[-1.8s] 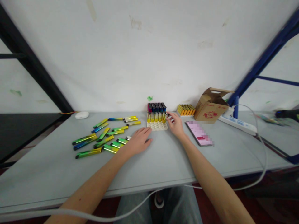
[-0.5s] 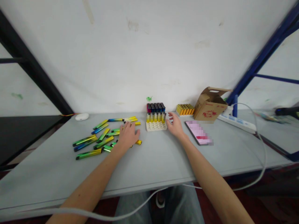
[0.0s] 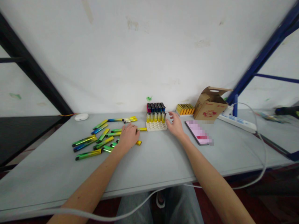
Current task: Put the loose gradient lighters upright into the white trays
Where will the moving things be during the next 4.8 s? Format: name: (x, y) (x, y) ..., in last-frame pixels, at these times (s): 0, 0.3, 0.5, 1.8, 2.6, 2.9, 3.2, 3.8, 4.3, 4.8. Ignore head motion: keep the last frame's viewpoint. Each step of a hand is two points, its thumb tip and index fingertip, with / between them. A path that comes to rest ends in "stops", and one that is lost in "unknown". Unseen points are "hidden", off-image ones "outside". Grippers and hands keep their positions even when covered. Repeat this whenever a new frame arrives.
yellow-silver gradient lighter: (142, 129) (140, 125) (142, 124) (160, 125) (166, 121) (162, 124) (156, 131) stops
left hand: (138, 131)/(138, 132) (138, 128)/(138, 125) (143, 126)/(143, 123) (150, 131)/(151, 131) (151, 133)/(151, 134) (151, 130)/(152, 129) (151, 128)/(151, 128) (153, 127)/(152, 128) (153, 127)/(153, 129) (152, 125)/(150, 128)
right hand: (167, 120)/(168, 113) (170, 117)/(172, 109) (161, 125)/(158, 117) (160, 120)/(159, 120) (166, 114)/(168, 125) (161, 115)/(160, 128) (154, 119)/(152, 134) (153, 120)/(153, 134) (153, 120)/(153, 134) (154, 118)/(154, 131)

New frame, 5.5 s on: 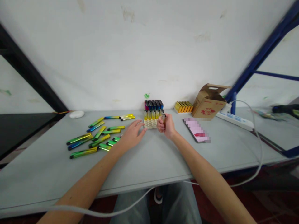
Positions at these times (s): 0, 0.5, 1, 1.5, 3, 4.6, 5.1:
left hand: (146, 129)/(146, 126) (145, 129)/(145, 127) (145, 132)/(147, 127) (147, 134)/(147, 128) (150, 140)/(150, 132) (148, 137)/(148, 127) (134, 125)/(131, 119)
right hand: (163, 112)/(163, 121) (158, 116)/(158, 123) (160, 113)/(155, 120) (156, 117)/(154, 118) (159, 118)/(159, 115) (158, 122)/(162, 111) (158, 122)/(161, 114)

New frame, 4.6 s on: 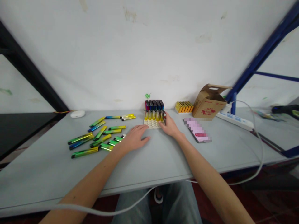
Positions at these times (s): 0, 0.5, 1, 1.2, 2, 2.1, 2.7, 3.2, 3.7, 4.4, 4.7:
yellow-silver gradient lighter: (129, 118) (129, 118) (133, 119) (134, 121) (133, 117) (134, 116) (150, 125) (161, 118) (164, 118) stops
left hand: (149, 136)/(149, 127) (135, 125)/(132, 119) (133, 125)/(133, 120) (133, 125)/(135, 122) (135, 119)/(134, 113) (137, 119)/(136, 112) (149, 126)/(148, 118) (145, 127)/(146, 126) (146, 129)/(146, 127) stops
right hand: (159, 122)/(163, 111) (159, 122)/(162, 114) (159, 120)/(162, 114) (159, 120)/(162, 114) (168, 114)/(166, 109) (163, 117)/(160, 114) (146, 129)/(146, 132) (160, 115)/(158, 120) (164, 111)/(164, 123) (162, 114)/(163, 124) (164, 114)/(164, 122)

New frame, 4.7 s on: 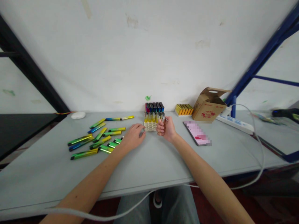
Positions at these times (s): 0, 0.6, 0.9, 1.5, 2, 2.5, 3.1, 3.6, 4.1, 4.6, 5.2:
yellow-silver gradient lighter: (164, 121) (161, 124) (160, 124) (158, 124) (158, 123) stops
left hand: (144, 132)/(146, 128) (145, 132)/(146, 129) (145, 132)/(147, 129) (146, 133)/(148, 130) (146, 133)/(148, 132) (146, 133)/(148, 136) (147, 133)/(147, 136) (147, 134)/(148, 134) (142, 130)/(141, 125) (131, 121)/(129, 116) (127, 122)/(130, 117)
right hand: (164, 116)/(164, 124) (160, 118)/(160, 126) (159, 119)/(159, 126) (159, 117)/(155, 122) (158, 117)/(156, 120) (156, 123)/(155, 120) (156, 122)/(154, 119) (157, 124)/(156, 114) (157, 128)/(161, 114) (157, 134)/(161, 120) (158, 125)/(166, 111)

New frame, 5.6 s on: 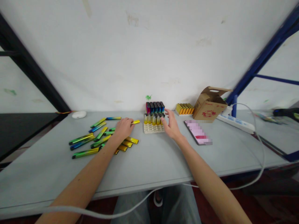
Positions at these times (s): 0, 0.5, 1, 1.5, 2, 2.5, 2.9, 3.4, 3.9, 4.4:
yellow-silver gradient lighter: (135, 123) (137, 118) (152, 124) (162, 120) (165, 120) (164, 120) (162, 122) (159, 125) stops
left hand: (133, 124)/(133, 124) (138, 119)/(136, 113) (153, 126)/(153, 117) (141, 121)/(142, 120) (141, 127)/(141, 128) (142, 129)/(141, 128) stops
right hand: (162, 118)/(164, 109) (162, 119)/(161, 113) (152, 128)/(150, 125) (159, 125)/(159, 119) (166, 113)/(163, 120) (164, 115)/(166, 125) (161, 117)/(162, 125) (158, 120)/(158, 127) (157, 118)/(157, 128) (159, 116)/(160, 128)

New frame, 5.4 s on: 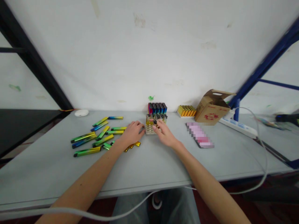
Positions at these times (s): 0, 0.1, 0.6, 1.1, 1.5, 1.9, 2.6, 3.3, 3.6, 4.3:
left hand: (145, 130)/(145, 129) (145, 130)/(144, 128) (147, 129)/(144, 127) (147, 130)/(144, 127) (147, 130)/(144, 126) (147, 130)/(145, 127) (143, 127)/(141, 125) (134, 125)/(129, 122) (135, 121)/(134, 120) (131, 119)/(132, 120)
right hand: (152, 127)/(149, 122) (153, 127)/(149, 120) (156, 124)/(154, 118) (154, 122)/(152, 119) (155, 121)/(152, 119) (156, 120)/(153, 117) (169, 116)/(167, 118) (167, 118)/(166, 122) (169, 117)/(166, 119) (140, 147)/(135, 141)

